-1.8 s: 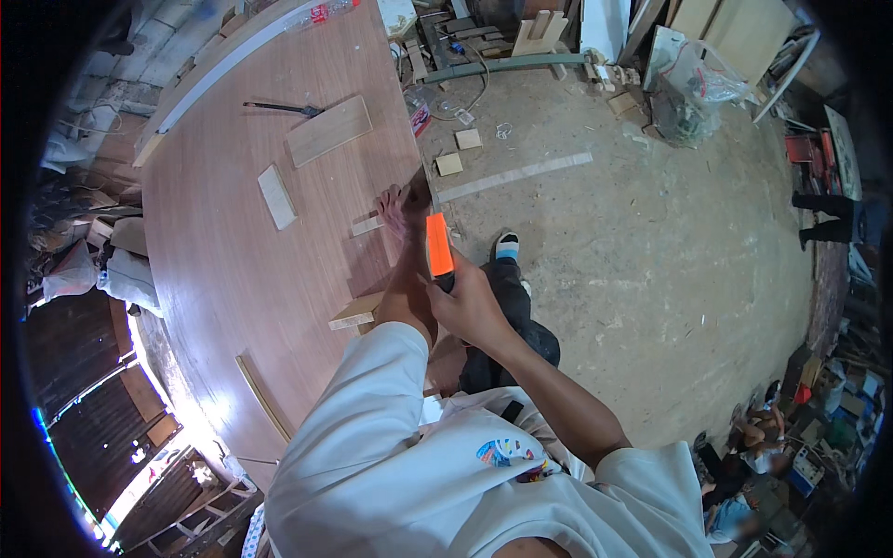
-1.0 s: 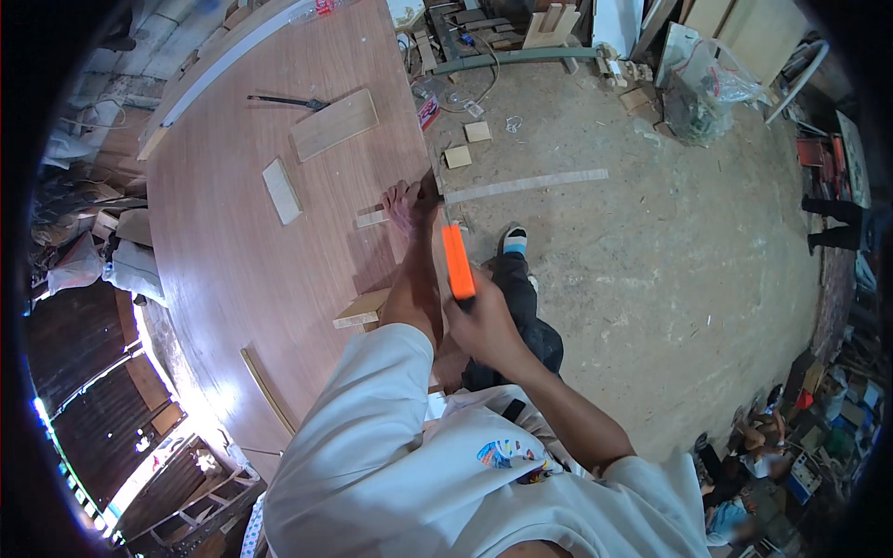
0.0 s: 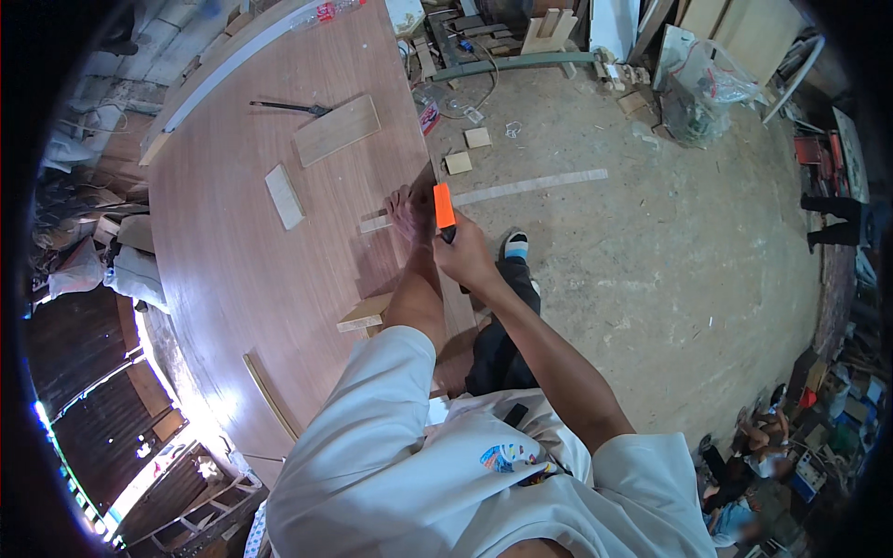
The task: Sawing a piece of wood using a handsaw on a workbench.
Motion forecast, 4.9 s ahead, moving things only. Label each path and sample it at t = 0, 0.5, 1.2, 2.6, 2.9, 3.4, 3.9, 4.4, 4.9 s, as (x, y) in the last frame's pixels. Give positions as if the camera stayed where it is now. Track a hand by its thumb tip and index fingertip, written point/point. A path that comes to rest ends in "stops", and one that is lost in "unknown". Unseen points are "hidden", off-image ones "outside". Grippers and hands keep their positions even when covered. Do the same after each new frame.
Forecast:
handsaw with orange and black handle: (442, 204) (447, 205) (439, 199) (472, 246) (459, 228) (439, 174) (431, 183) (434, 135) (409, 134)
right hand: (442, 238)/(443, 230) (443, 234)/(447, 229) (433, 230)/(439, 224) (466, 288)/(468, 280) (457, 285)/(456, 270) (431, 117)/(417, 132) (419, 179)/(427, 200) (419, 134)/(428, 165) (394, 133)/(406, 162)

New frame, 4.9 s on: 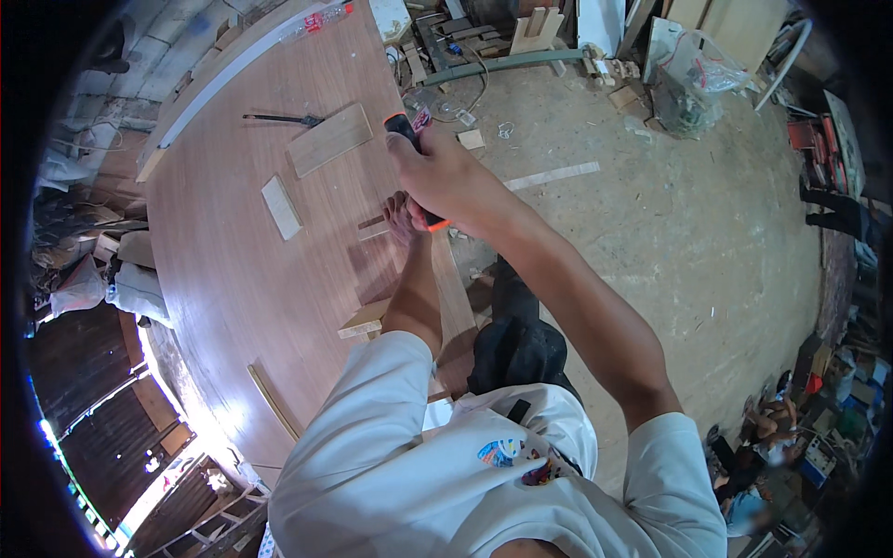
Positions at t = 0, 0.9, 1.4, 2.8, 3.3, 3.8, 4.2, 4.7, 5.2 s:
handsaw with orange and black handle: (405, 137) (435, 144) (433, 153) (448, 179) (454, 194) (455, 194) (458, 194) (458, 181) (445, 157)
left hand: (425, 188)/(417, 190) (427, 188)/(420, 190) (420, 167)/(413, 170) (418, 207)/(413, 211) unknown
right hand: (390, 137)/(403, 165) (416, 151)/(427, 179) (415, 157)/(426, 188) (446, 187)/(454, 219) (444, 206)/(451, 234) (444, 215)/(451, 229) (438, 204)/(447, 223) (433, 188)/(444, 210) (421, 159)/(435, 186)

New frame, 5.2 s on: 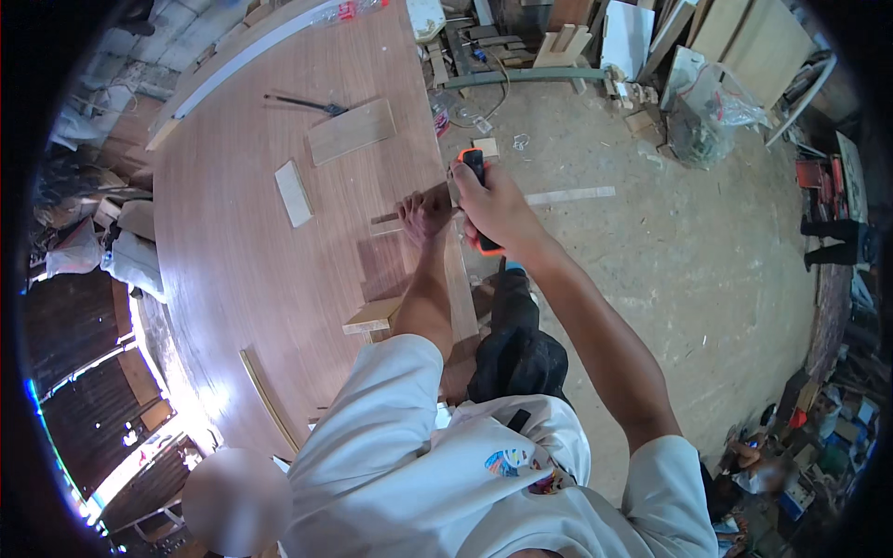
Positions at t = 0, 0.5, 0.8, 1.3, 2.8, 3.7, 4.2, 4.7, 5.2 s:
handsaw with orange and black handle: (472, 167) (449, 171) (452, 181) (470, 178) (482, 180) (488, 209) (471, 176) (470, 240) (471, 232)
left hand: (443, 197)/(438, 196) (441, 196)/(433, 198) (440, 199)/(432, 198) (436, 202)/(428, 201) (442, 201)/(437, 203) (439, 202)/(433, 208) (440, 203)/(434, 203) (426, 203)/(423, 205) (434, 203)/(431, 206)
right hand: (449, 167)/(458, 195) (441, 162)/(453, 189) (433, 178)/(448, 202) (445, 172)/(457, 199) (460, 183)/(469, 209) (485, 209)/(498, 240) (451, 176)/(457, 194) (463, 265)/(465, 270) (462, 259)/(467, 262)

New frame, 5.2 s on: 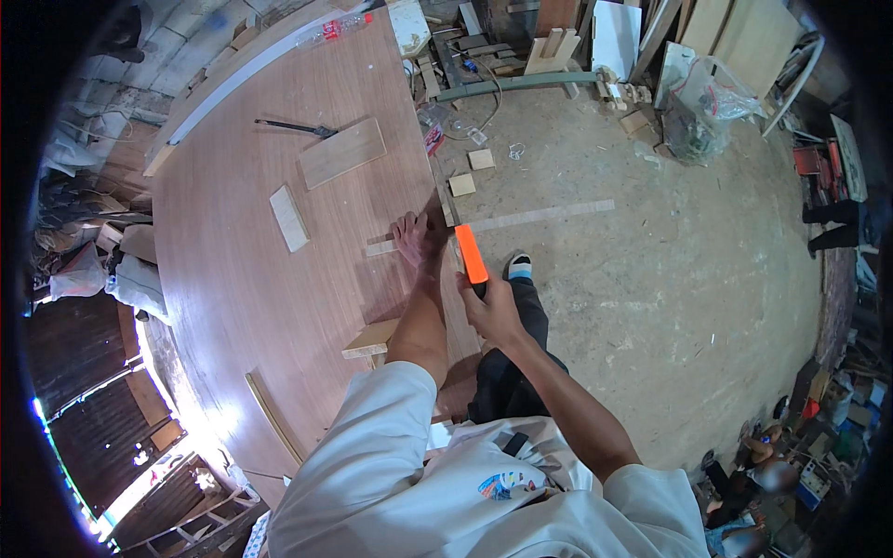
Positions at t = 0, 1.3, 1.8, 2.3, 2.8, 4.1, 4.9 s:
handsaw with orange and black handle: (467, 248) (480, 321) (476, 299) (472, 284) (470, 276) (471, 262) (479, 317)
right hand: (460, 278)/(466, 279) (473, 371)/(477, 353) (474, 347)/(477, 333) (475, 334)/(477, 318) (471, 328)/(467, 306) (471, 304)/(472, 288) (474, 359)/(474, 338)

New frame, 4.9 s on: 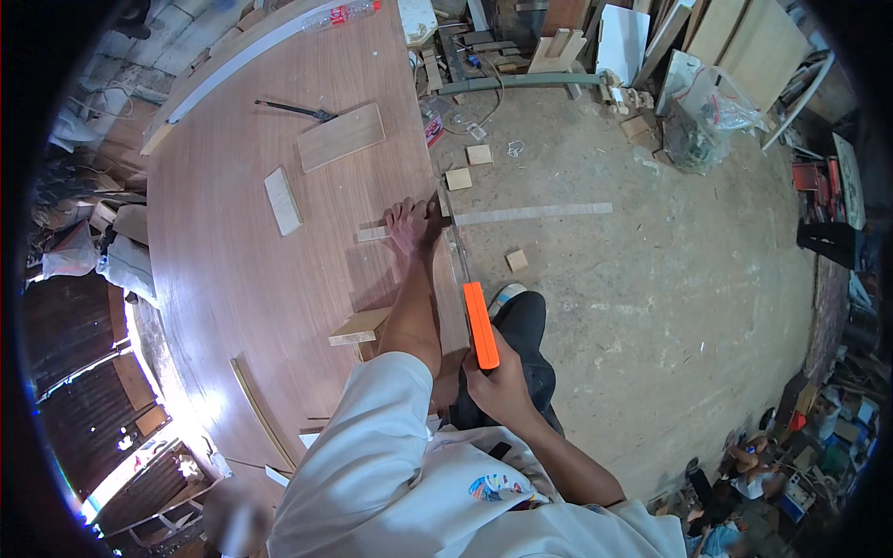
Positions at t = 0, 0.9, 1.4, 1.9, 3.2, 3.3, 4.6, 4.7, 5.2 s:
handsaw with orange and black handle: (476, 307) (465, 283) (456, 278) (468, 267) (466, 220) (461, 224) (467, 278) (465, 238) (465, 305)
right hand: (469, 350)/(469, 328) (458, 326)/(455, 301) (450, 319)/(456, 285) (465, 304)/(462, 278) (463, 265)/(463, 255) (459, 266)/(459, 255) (467, 312)/(465, 291) (463, 276)/(461, 257) (463, 338)/(465, 320)

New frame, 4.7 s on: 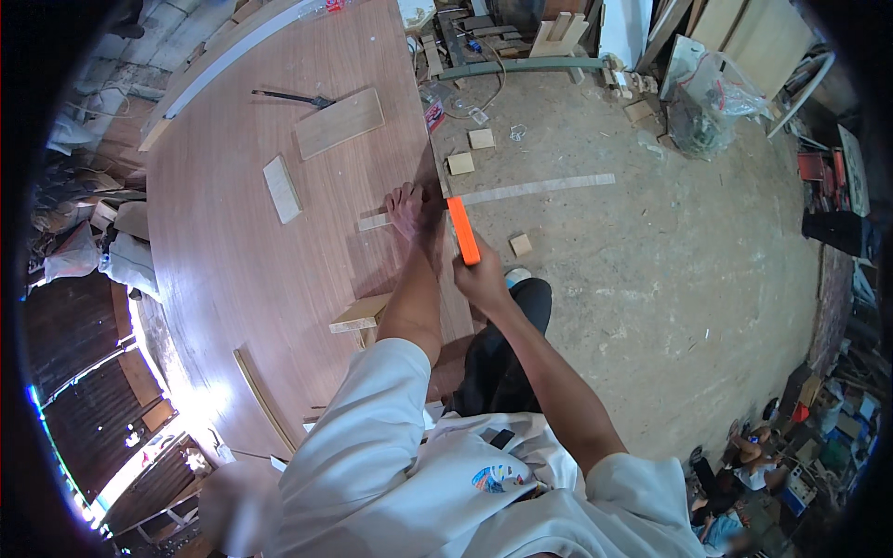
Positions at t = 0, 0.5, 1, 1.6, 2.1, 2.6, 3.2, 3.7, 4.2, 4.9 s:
handsaw with orange and black handle: (460, 225) (463, 292) (466, 309) (488, 303) (479, 193) (455, 167) (450, 135) (451, 144) (442, 145) (454, 155)
right hand: (459, 262)/(457, 244) (462, 326)/(463, 307) (458, 337)/(462, 329) (483, 359)/(488, 343) (491, 180)/(467, 177) (431, 152)/(440, 173) (424, 140)/(435, 163) (425, 150)/(439, 174) (421, 151)/(436, 175) (423, 159)/(436, 179)

